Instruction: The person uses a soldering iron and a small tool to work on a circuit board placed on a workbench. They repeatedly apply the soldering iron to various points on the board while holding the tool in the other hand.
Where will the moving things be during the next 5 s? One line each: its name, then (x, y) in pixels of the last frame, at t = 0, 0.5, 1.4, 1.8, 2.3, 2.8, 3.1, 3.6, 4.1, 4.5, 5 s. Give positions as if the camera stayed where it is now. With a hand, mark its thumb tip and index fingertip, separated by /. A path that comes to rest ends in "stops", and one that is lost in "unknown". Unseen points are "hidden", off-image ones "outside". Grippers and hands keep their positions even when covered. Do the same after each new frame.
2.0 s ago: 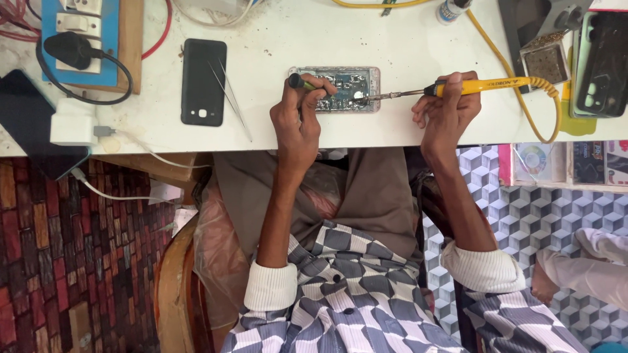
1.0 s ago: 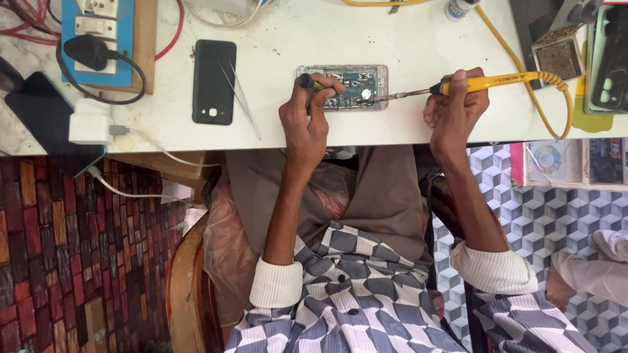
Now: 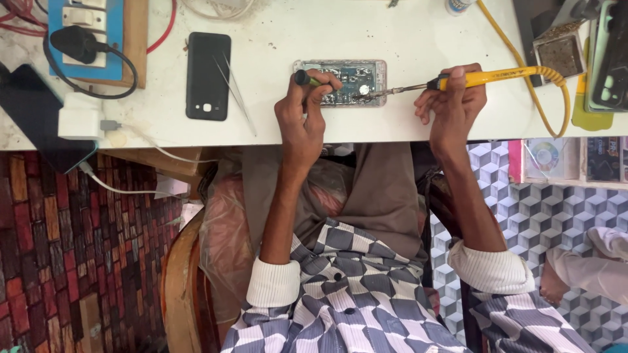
yellow soldering iron: (463, 80) (465, 80) (478, 81) (473, 81) (483, 80) (479, 91) stops
small green and black screwdriver: (312, 81) (310, 81) (308, 76) (313, 78) (312, 78) (309, 79) (310, 78) (312, 81) (314, 79) (309, 65) (313, 63)
left hand: (319, 80)/(325, 73) (318, 80)/(326, 73) (316, 76)/(320, 69) (317, 79)/(327, 73) (319, 75)/(325, 74) (316, 77)/(324, 71) (318, 76)/(324, 70) (319, 78)/(327, 73) (321, 79)/(331, 77) (322, 68)/(326, 70) (320, 66)/(327, 63)
right hand: (463, 69)/(447, 77) (463, 70)/(448, 74) (485, 67)/(462, 75) (477, 65)/(457, 75) (491, 70)/(468, 73) (480, 73)/(471, 81) (475, 71)/(469, 83) (479, 72)/(469, 86) (478, 71)/(469, 83) (475, 71)/(469, 84) (476, 74)/(469, 88)

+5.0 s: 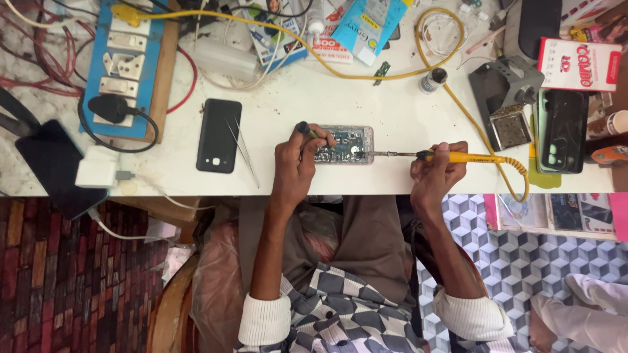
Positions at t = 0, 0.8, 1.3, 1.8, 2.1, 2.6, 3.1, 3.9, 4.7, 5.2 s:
small green and black screwdriver: (311, 133) (310, 136) (312, 135) (312, 138) (310, 139) (318, 140) (326, 136) (315, 125) (309, 125) (309, 124)
left hand: (317, 136)/(323, 133) (317, 138)/(323, 136) (320, 137)/(323, 133) (321, 140)/(326, 137) (320, 140)/(326, 139) (327, 141)/(332, 139) (332, 139)/(337, 140) (320, 131)/(324, 128) stops
right hand: (446, 143)/(441, 153) (442, 141)/(433, 151) (435, 149)/(426, 146) (445, 141)/(427, 143) (443, 141)/(431, 143) (450, 150)/(441, 153) (445, 140)/(435, 151) (447, 150)/(427, 156) stops

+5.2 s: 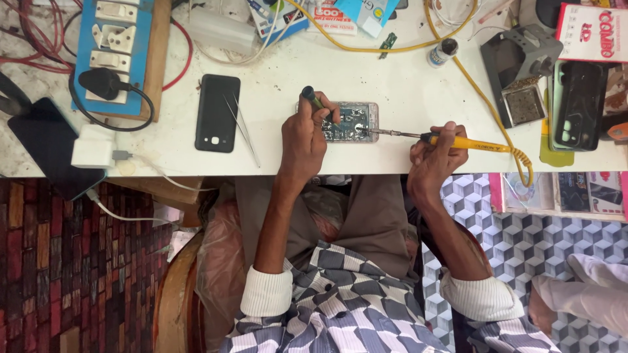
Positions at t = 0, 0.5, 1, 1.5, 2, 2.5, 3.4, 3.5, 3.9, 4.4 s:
yellow soldering iron: (452, 141) (453, 143) (472, 129) (465, 135) (459, 134) (454, 129) (452, 128) (452, 125) (453, 119) (447, 132)
right hand: (454, 125)/(438, 138) (454, 127)/(439, 139) (469, 122)/(459, 120) (468, 118)/(451, 128) (457, 118)/(444, 131) (452, 111)/(440, 126) (450, 111)/(438, 126) (449, 107)/(436, 125) (448, 103)/(440, 124) (444, 116)/(431, 128)

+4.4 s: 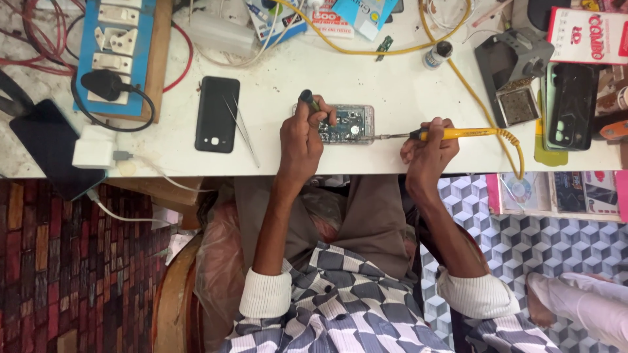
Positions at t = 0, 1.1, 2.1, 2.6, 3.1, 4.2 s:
yellow soldering iron: (442, 133) (439, 133) (452, 129) (452, 133) (461, 133) (452, 130)
small green and black screwdriver: (312, 103) (314, 105) (332, 108) (327, 108) (325, 112) (320, 109)
left hand: (315, 112)/(325, 106) (320, 110)/(327, 106) (328, 116)/(339, 108) (329, 113)/(337, 107) (327, 118)/(335, 112) (322, 116)/(332, 113)
right hand: (439, 118)/(427, 129) (439, 116)/(427, 130) (440, 124)/(437, 119) (441, 124)/(435, 127) (464, 123)/(445, 125) (449, 117)/(430, 124)

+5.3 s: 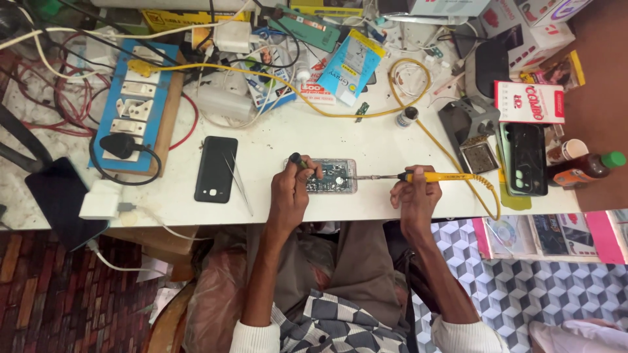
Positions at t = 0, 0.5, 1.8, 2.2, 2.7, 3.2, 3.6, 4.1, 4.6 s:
yellow soldering iron: (425, 176) (414, 180) (408, 180) (408, 181) (407, 181) (408, 180) (409, 181) (414, 184) (432, 174)
right hand: (421, 167)/(408, 170) (406, 173)/(402, 178) (406, 170)/(396, 176) (406, 171)/(396, 177) (404, 172)/(395, 176) (405, 171)/(395, 177) (407, 171)/(397, 177) (414, 173)/(406, 176) (428, 163)/(423, 168)

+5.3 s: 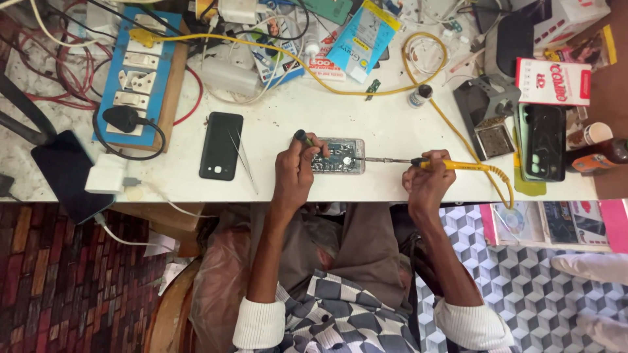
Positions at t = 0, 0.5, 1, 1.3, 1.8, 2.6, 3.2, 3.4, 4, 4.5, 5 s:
small green and black screwdriver: (307, 140) (304, 139) (304, 141) (307, 141) (313, 139) (314, 142) (298, 135) (322, 125) (323, 146) (328, 147) (300, 126)
phone circuit board: (336, 156) (336, 156) (336, 156) (336, 156) (336, 156) (334, 157) (328, 159) (337, 159) (344, 158) (349, 153) (342, 154)
left hand: (313, 144)/(319, 143) (312, 143)/(316, 142) (309, 143)/(315, 142) (311, 145)/(317, 143) (314, 146)/(321, 138) (318, 148)/(322, 146) (306, 137)/(308, 135) (326, 132)/(329, 130) (352, 181)/(322, 136) (343, 184)/(324, 145) (311, 132)/(318, 129)
right hand: (437, 152)/(428, 159) (427, 151)/(413, 158) (425, 149)/(410, 157) (425, 148)/(410, 157) (429, 150)/(417, 155) (437, 152)/(418, 155) (443, 151)/(423, 151) (445, 151)/(426, 151) (450, 156)/(429, 155) stops

